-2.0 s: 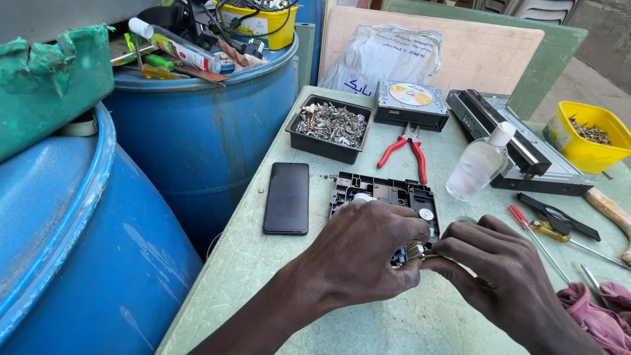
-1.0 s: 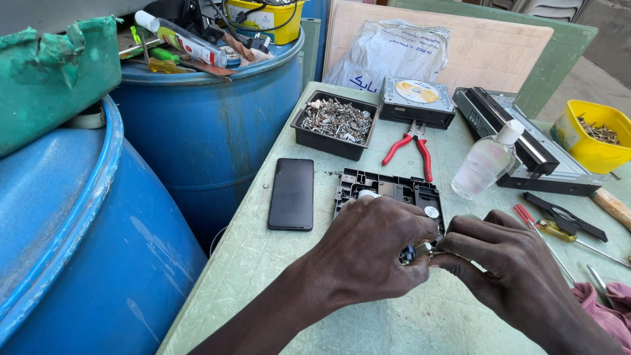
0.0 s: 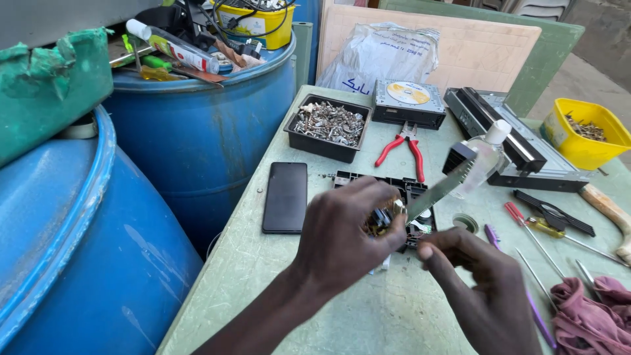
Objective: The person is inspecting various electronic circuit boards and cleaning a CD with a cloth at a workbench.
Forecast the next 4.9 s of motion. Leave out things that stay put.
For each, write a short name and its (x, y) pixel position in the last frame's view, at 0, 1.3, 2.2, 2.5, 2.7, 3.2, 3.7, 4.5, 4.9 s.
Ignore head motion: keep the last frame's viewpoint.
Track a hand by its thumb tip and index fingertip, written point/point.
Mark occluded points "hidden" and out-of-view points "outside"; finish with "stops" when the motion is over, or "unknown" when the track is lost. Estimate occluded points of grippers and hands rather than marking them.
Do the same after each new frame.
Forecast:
small green circuit board with RCA jacks: (439, 187) (451, 246) (412, 234) (404, 238) (401, 240) (397, 242) (383, 233) (386, 245) (385, 244)
brown power board with green underside: (380, 221) (449, 312) (441, 312) (450, 313) (450, 313) (450, 315) (536, 335) (560, 344) (568, 344)
left hand: (402, 215)/(401, 197) (448, 264)/(444, 253) (438, 265)/(434, 237) (449, 271)/(443, 251) (445, 271)/(438, 252) (438, 269)/(427, 246) (426, 254)/(414, 231) (426, 266)/(416, 254) (424, 265)/(416, 252)
right hand: (417, 253)/(410, 253) (468, 285)/(435, 259) (470, 272)/(460, 265) (467, 271)/(452, 261) (461, 272)/(442, 255) (461, 275)/(436, 271) (516, 266)/(521, 322) (517, 279)/(541, 338) (514, 279)/(541, 341)

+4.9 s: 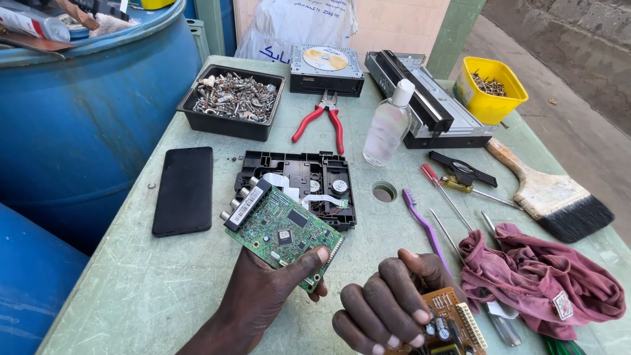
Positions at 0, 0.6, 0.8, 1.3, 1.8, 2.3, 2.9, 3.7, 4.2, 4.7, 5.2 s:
small green circuit board with RCA jacks: (285, 233) (280, 226) (281, 227) (287, 229) (302, 257) (297, 264) (284, 315) (304, 296) (304, 293) (277, 248) (283, 249)
brown power board with green underside: (439, 330) (394, 331) (381, 328) (379, 329) (379, 329) (379, 329) (384, 317) (376, 314) (375, 308) (379, 261) (370, 258)
left hand: (327, 249)/(321, 235) (317, 236)/(312, 220) (315, 236)/(310, 210) (324, 244)/(320, 231) (334, 282)/(328, 271) (271, 267)/(308, 240) (280, 273)/(301, 265) (312, 343)/(316, 251) (311, 338)/(314, 251) (298, 284)/(301, 204) (303, 279)/(302, 210)
right hand: (404, 254)/(426, 321) (370, 223)/(377, 266) (363, 229)/(361, 260) (363, 247)/(353, 246) (344, 276)/(331, 265) (335, 279)/(327, 271) (394, 292)/(404, 291) (364, 296)/(393, 285) (351, 312)/(391, 282) (386, 251)/(380, 203) (372, 256)/(369, 235)

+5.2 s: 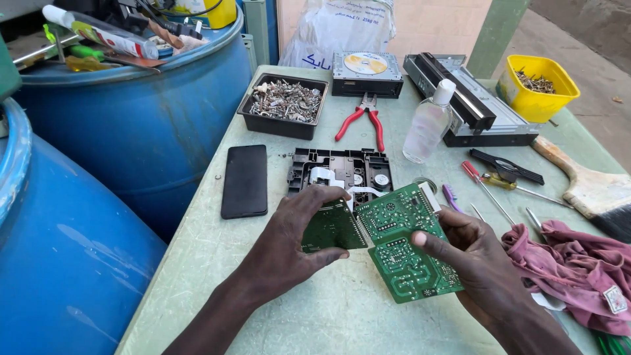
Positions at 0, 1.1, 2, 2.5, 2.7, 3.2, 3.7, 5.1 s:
small green circuit board with RCA jacks: (331, 228) (332, 221) (332, 224) (334, 224) (334, 223) (331, 222) (323, 225) (349, 276)
brown power board with green underside: (408, 243) (405, 239) (408, 241) (408, 239) (408, 240) (406, 242) (404, 212) (395, 200)
left hand: (348, 256)/(348, 195) (346, 245)/(347, 178) (367, 240)/(359, 192) (368, 242)/(367, 216) (369, 242)/(369, 222) (368, 237)/(367, 225) (360, 223)/(356, 206) (365, 228)/(368, 230)
right hand: (411, 239)/(408, 222) (410, 241)/(407, 224) (414, 247)/(401, 217) (417, 246)/(403, 216) (416, 248)/(400, 219) (414, 246)/(400, 213) (429, 239)/(422, 186) (418, 214)/(404, 221)

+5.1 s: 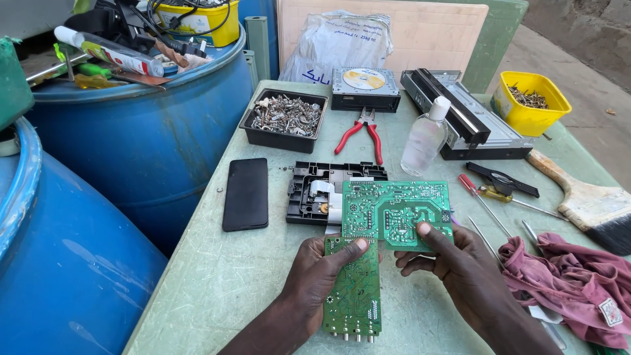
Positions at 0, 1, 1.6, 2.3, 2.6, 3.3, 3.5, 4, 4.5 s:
small green circuit board with RCA jacks: (352, 288) (360, 280) (374, 261) (387, 274) (392, 268) (415, 252) (422, 248) (432, 252) (428, 258)
brown power board with green underside: (396, 213) (389, 204) (362, 187) (380, 197) (376, 190) (382, 179) (376, 183) (395, 177) (380, 182)
left hand: (367, 241)/(370, 243) (360, 238)/(371, 232) (350, 231)/(361, 218) (357, 240)/(374, 229) (372, 251)/(385, 225) (385, 256)/(391, 207) (387, 259)/(395, 209) (355, 234)/(367, 218) (365, 239)/(375, 239)
right hand: (419, 226)/(405, 233) (433, 220)/(413, 206) (414, 238)/(403, 227) (438, 230)/(437, 211) (401, 256)/(412, 200) (398, 255)/(400, 206) (413, 245)/(402, 211) (428, 231)/(410, 233) (425, 234)/(407, 225)

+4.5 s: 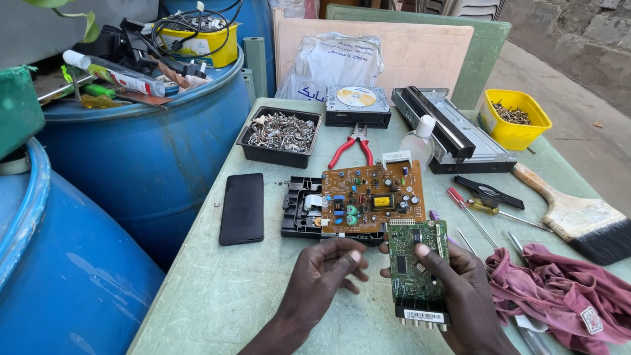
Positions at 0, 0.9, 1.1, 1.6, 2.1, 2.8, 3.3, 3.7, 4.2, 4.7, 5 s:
small green circuit board with RCA jacks: (419, 270) (405, 290) (407, 291) (412, 293) (414, 297) (402, 295) (397, 303) (398, 303) (395, 304) (398, 308) (398, 309)
brown power board with green underside: (373, 197) (345, 217) (347, 217) (351, 220) (355, 224) (352, 219) (352, 232) (350, 233) (352, 233) (355, 235) (356, 235)
left hand: (359, 253)/(368, 253) (353, 252)/(354, 228) (354, 252)/(351, 223) (355, 259)/(343, 220) (358, 263)/(346, 221) (356, 256)/(345, 216) (361, 259)/(358, 237) (361, 259)/(356, 236) (360, 260)/(363, 239) (363, 264)/(362, 240) (364, 265)/(367, 243)
right hand: (416, 247)/(399, 238) (407, 272)/(377, 265) (410, 273)/(379, 266) (415, 278)/(383, 264) (418, 282)/(392, 261) (398, 281)/(379, 270) (386, 258)/(381, 255) (385, 258)/(383, 259) (389, 254)/(385, 256) (395, 254)/(387, 252) (395, 254)/(390, 254)

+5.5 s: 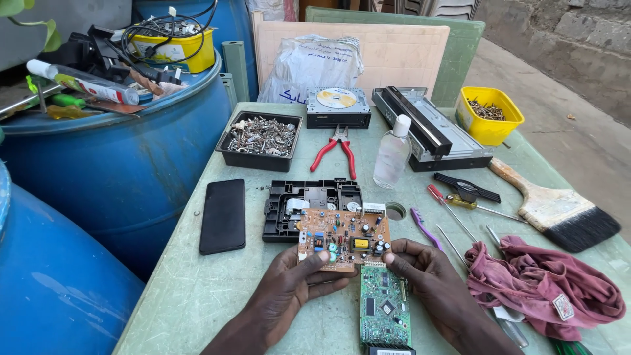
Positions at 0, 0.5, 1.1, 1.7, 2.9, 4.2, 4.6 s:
small green circuit board with RCA jacks: (385, 309) (409, 324) (438, 316) (441, 314) (440, 281) stops
brown power board with green underside: (344, 239) (357, 271) (381, 281) (386, 278) (390, 262) stops
long black front panel: (418, 119) (418, 119) (418, 119) (418, 119) (418, 119) (488, 111) (519, 186)
left hand: (327, 252)/(330, 246) (322, 269)/(316, 291) (291, 253)/(297, 221) (290, 236)/(293, 215) (287, 228)/(291, 207) (282, 228)/(287, 207) (280, 228)/(285, 210)
right hand: (383, 256)/(378, 257) (399, 282)/(399, 284) (430, 281)/(421, 269) (432, 278)/(425, 270) (446, 137)/(456, 127) (491, 165)/(506, 154) (570, 255)/(578, 241)

